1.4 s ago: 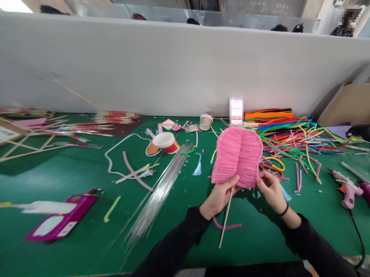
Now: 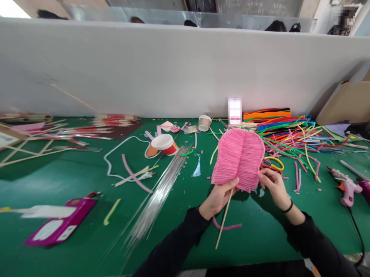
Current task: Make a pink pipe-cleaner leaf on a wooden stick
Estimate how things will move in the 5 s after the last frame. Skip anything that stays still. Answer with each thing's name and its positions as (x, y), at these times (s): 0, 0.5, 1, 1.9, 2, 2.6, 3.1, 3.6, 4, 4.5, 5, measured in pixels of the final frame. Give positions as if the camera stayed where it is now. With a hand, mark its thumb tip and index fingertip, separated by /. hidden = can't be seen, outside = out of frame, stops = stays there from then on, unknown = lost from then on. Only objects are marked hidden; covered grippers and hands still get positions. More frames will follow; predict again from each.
pink pipe-cleaner leaf on a wooden stick: (238, 163) (240, 164) (240, 164) (243, 166) (242, 166) (246, 171) (246, 170) (248, 171) (252, 172) (256, 169) (249, 162)
left hand: (240, 178)/(240, 166) (241, 179)/(240, 166) (241, 180)/(240, 165) (243, 182)/(242, 168) (243, 182)/(242, 168) (243, 188)/(242, 172) (242, 187)/(244, 172) (243, 189)/(246, 178) (248, 191)/(252, 182) (248, 183)/(235, 208) (240, 175)/(230, 202)
right hand: (258, 174)/(257, 179) (258, 175)/(260, 180) (258, 175)/(259, 180) (261, 173)/(263, 177) (263, 171)/(262, 176) (276, 163)/(273, 166) (275, 164)/(271, 163) (278, 162)/(273, 160) (282, 159)/(279, 160) (286, 159)/(285, 162) (276, 162)/(272, 164)

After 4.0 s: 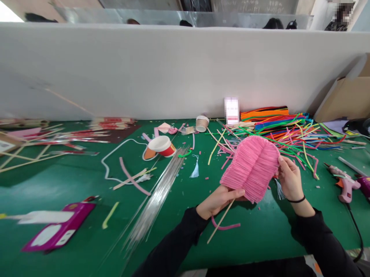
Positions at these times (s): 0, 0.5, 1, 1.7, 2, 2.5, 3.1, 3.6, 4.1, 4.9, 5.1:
pink pipe-cleaner leaf on a wooden stick: (250, 171) (254, 168) (246, 161) (244, 160) (247, 161) (246, 162) (245, 161) (241, 157) stops
left hand: (246, 190)/(250, 181) (246, 182)/(234, 208) (238, 174)/(228, 202) (238, 175)/(230, 200) (240, 176)/(230, 203) (239, 175)/(229, 202) (239, 176)/(230, 202) (235, 172)/(230, 198) (238, 173)/(232, 197) (241, 175)/(236, 186) (242, 176)/(235, 188)
right hand: (279, 158)/(277, 159) (284, 157)/(282, 160) (274, 160)/(269, 163) (270, 162)/(263, 166) (265, 167)/(263, 171) (264, 167)/(260, 172) (257, 174)/(257, 184) (249, 185)/(248, 190) (252, 179)/(254, 186) (251, 184)/(247, 182) (251, 183)/(247, 183)

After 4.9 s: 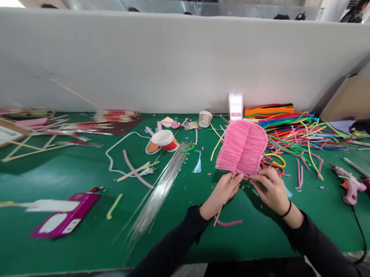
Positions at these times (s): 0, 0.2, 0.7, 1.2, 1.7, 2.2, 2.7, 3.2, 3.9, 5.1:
right hand: (254, 182)/(250, 180) (254, 181)/(250, 181) (263, 177)/(256, 176) (250, 175)/(250, 179) (251, 176)/(249, 180) (252, 175)/(251, 181) (249, 179)/(250, 179) stops

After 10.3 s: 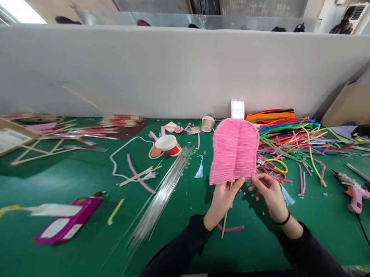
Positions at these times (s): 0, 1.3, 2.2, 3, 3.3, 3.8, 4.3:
pink pipe-cleaner leaf on a wooden stick: (235, 155) (234, 156) (235, 157) (238, 182) stops
left hand: (244, 177)/(239, 184) (244, 176)/(238, 186) (242, 177)/(240, 188) (238, 212)/(244, 192) (248, 202)/(252, 181) (246, 200)/(252, 181) (241, 206)/(250, 188)
right hand: (252, 178)/(252, 181) (251, 180)/(248, 182) (251, 180)/(248, 182) (250, 207)/(243, 204) (249, 206)/(243, 206) (240, 213)/(237, 218) (240, 216)/(239, 218)

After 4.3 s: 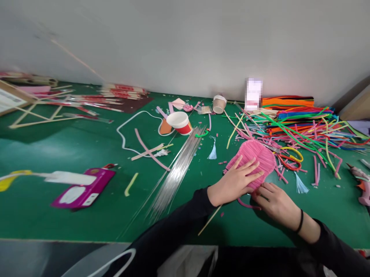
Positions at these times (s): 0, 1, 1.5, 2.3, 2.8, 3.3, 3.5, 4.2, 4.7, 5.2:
pink pipe-cleaner leaf on a wooden stick: (252, 165) (251, 166) (252, 166) (251, 167) (252, 166) (251, 165) (258, 156) (269, 137) (265, 137) (263, 134)
left hand: (256, 189)/(265, 174) (253, 190)/(263, 168) (249, 189)/(263, 170) (253, 191)/(265, 168) (254, 195)/(264, 164) (238, 164)/(233, 151) (243, 160)/(244, 156) (269, 157)/(265, 170) (267, 159)/(264, 172) (270, 161)/(267, 171)
right hand: (256, 199)/(253, 200) (255, 199)/(252, 198) (254, 201)/(249, 192) (255, 193)/(256, 194) (255, 192)/(255, 193) (262, 177)/(265, 178) (275, 162)/(274, 164) (283, 165)/(282, 158) (282, 165)/(283, 158) (281, 166)/(281, 165)

